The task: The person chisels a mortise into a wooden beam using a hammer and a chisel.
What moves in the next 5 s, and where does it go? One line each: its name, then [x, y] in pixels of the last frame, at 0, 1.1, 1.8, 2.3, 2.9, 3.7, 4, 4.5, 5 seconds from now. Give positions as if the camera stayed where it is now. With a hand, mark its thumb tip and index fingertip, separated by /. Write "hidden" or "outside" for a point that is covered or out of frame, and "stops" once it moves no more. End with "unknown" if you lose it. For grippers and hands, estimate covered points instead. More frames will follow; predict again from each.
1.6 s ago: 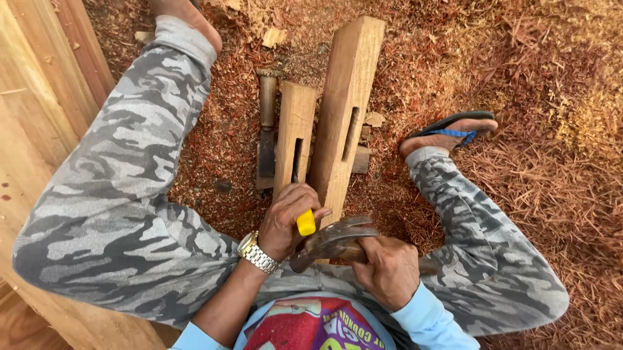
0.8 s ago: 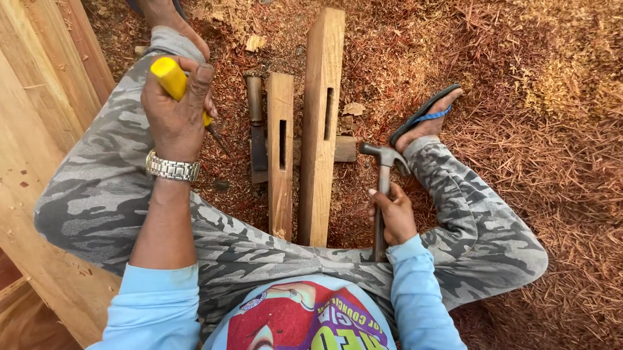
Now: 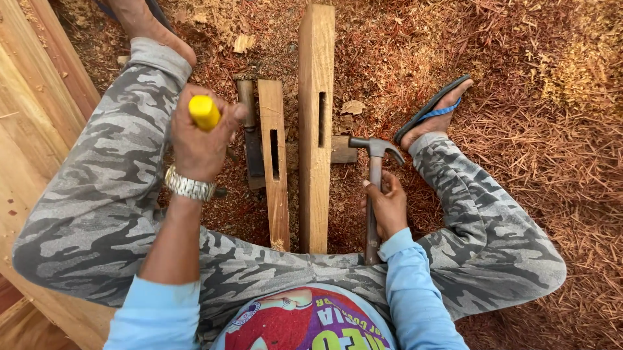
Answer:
yellow-handled chisel: [205, 131] [288, 214] [283, 204] [282, 199] [281, 200] [280, 199] [280, 194] stops
claw hammer: [375, 185] [376, 247] [338, 244] [342, 263] [333, 252] [330, 247] [330, 242] [359, 253] [332, 248]
left hand: [241, 105]/[221, 102] [330, 238]/[306, 230] [315, 203]/[295, 212] [309, 196]/[290, 204] [308, 195]/[291, 199] [311, 198]/[293, 207] [308, 193]/[289, 200] [306, 186]/[290, 199] [304, 190]/[288, 200]
right hand: [365, 184]/[375, 172] [344, 232]/[360, 228] [348, 251]/[360, 234] [353, 268]/[358, 245] [352, 267]/[354, 241] [342, 257]/[350, 234] [352, 254]/[354, 230] [337, 257]/[359, 256] [347, 253]/[350, 231]

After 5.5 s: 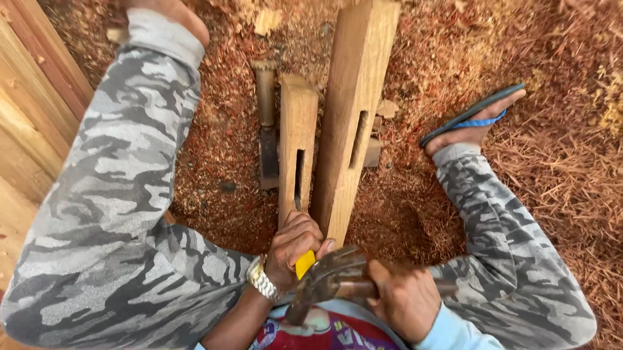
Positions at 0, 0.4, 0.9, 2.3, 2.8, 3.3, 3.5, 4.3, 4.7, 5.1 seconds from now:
yellow-handled chisel: [303, 243] [305, 248] [311, 257] [307, 240] [164, 264] [214, 121] [210, 116] [216, 136] stops
claw hammer: [352, 286] [375, 316] [374, 318] [355, 309] [429, 216] [392, 185] [390, 178] [409, 159] stops
narrower mortised wooden beam: [297, 165] [297, 165] [297, 165] [297, 165] [297, 165] [297, 165] [297, 165] [290, 178] [288, 164] [296, 150]
wider mortised wooden beam: [350, 136] [350, 136] [350, 136] [350, 136] [350, 136] [350, 136] [350, 136] [345, 153] [334, 148] [338, 152]
left hand: [331, 243]/[314, 255] [334, 241]/[315, 251] [347, 262]/[324, 277] [333, 239]/[319, 243] [203, 206]/[177, 186] [232, 101]/[218, 91] [223, 106]/[203, 86] [301, 195]/[270, 160] [299, 176]/[265, 139] [269, 105]/[279, 110]
right hand: [372, 287]/[373, 271] [371, 313]/[373, 297] [364, 320]/[382, 310] [364, 308]/[375, 298] [402, 221]/[407, 213] [381, 186]/[382, 186] [380, 177]/[382, 177] [323, 197]/[362, 159] [315, 197]/[350, 165] [318, 189]/[355, 164]

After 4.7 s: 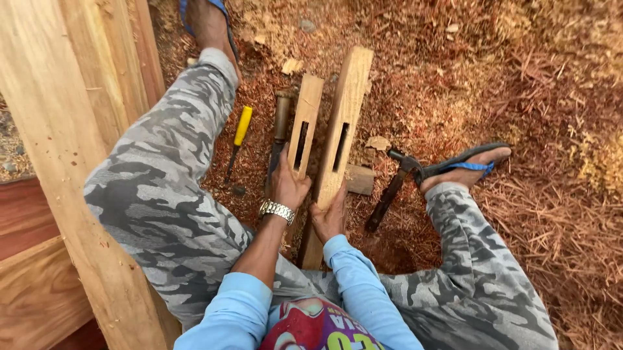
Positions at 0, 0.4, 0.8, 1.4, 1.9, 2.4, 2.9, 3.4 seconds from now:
narrower mortised wooden beam: [295, 165] [305, 162] [315, 162] [310, 157] [308, 146] [308, 153] stops
wider mortised wooden beam: [336, 160] [338, 163] [345, 158] [346, 157] [349, 155] [345, 163] stops
left hand: [303, 179]/[281, 144] [291, 119]/[298, 131] [306, 100]/[315, 108] [301, 110]/[307, 110] [293, 212]/[277, 190] [293, 170]/[277, 161] [247, 294]/[258, 301] unknown
right hand: [314, 205]/[348, 178] [317, 197]/[352, 180] [322, 192]/[350, 176] [322, 189]/[357, 177] [324, 176]/[359, 166] [323, 177]/[361, 162] [374, 177]/[379, 168] [374, 177]/[376, 172]

